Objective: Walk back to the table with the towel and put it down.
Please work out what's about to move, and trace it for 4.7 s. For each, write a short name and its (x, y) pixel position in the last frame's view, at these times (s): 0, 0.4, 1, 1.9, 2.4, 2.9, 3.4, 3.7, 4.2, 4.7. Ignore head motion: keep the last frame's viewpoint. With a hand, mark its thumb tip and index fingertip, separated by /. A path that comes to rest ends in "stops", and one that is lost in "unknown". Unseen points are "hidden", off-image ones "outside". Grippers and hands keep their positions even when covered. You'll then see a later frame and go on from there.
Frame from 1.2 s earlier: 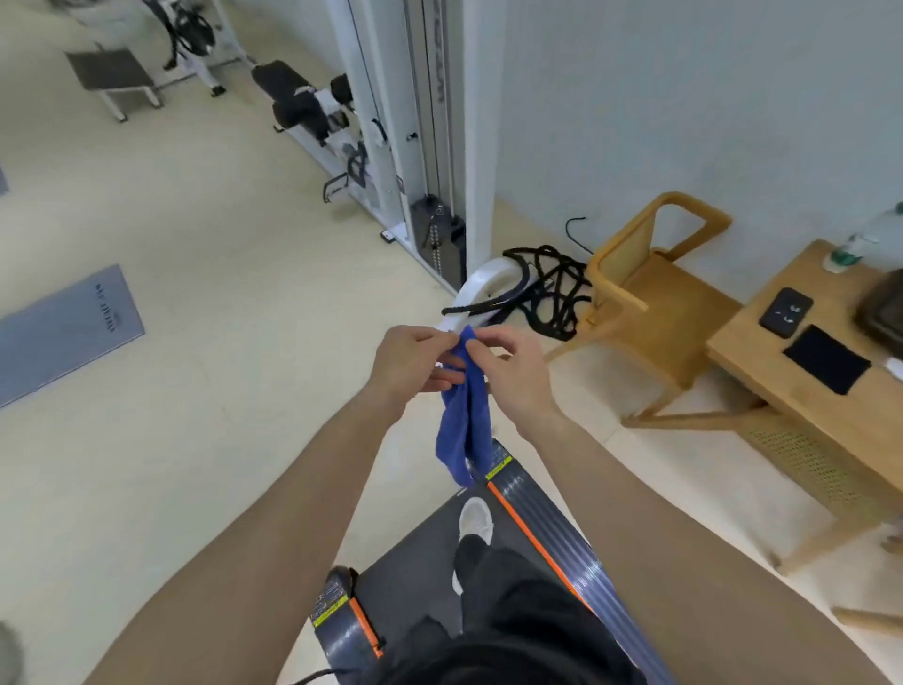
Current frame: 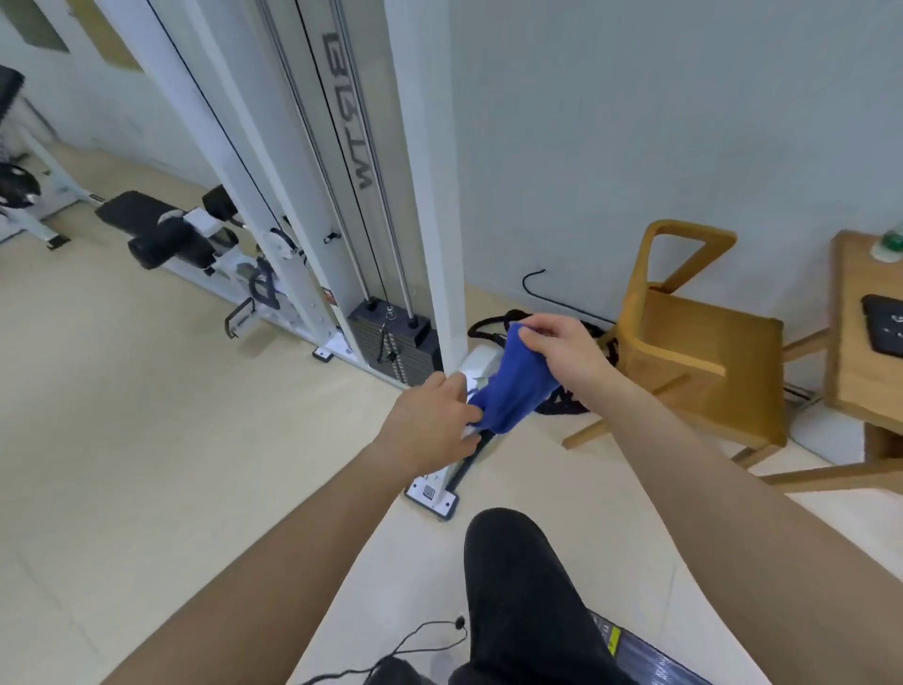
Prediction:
blue towel: (514, 381) (617, 359) outside outside outside outside outside outside outside outside
left hand: (476, 428)/(469, 422) (578, 341)/(573, 330) (848, 345)/(851, 333) outside outside outside outside outside outside outside
right hand: (522, 331)/(509, 335) (654, 290)/(638, 301) outside outside outside outside outside outside outside outside

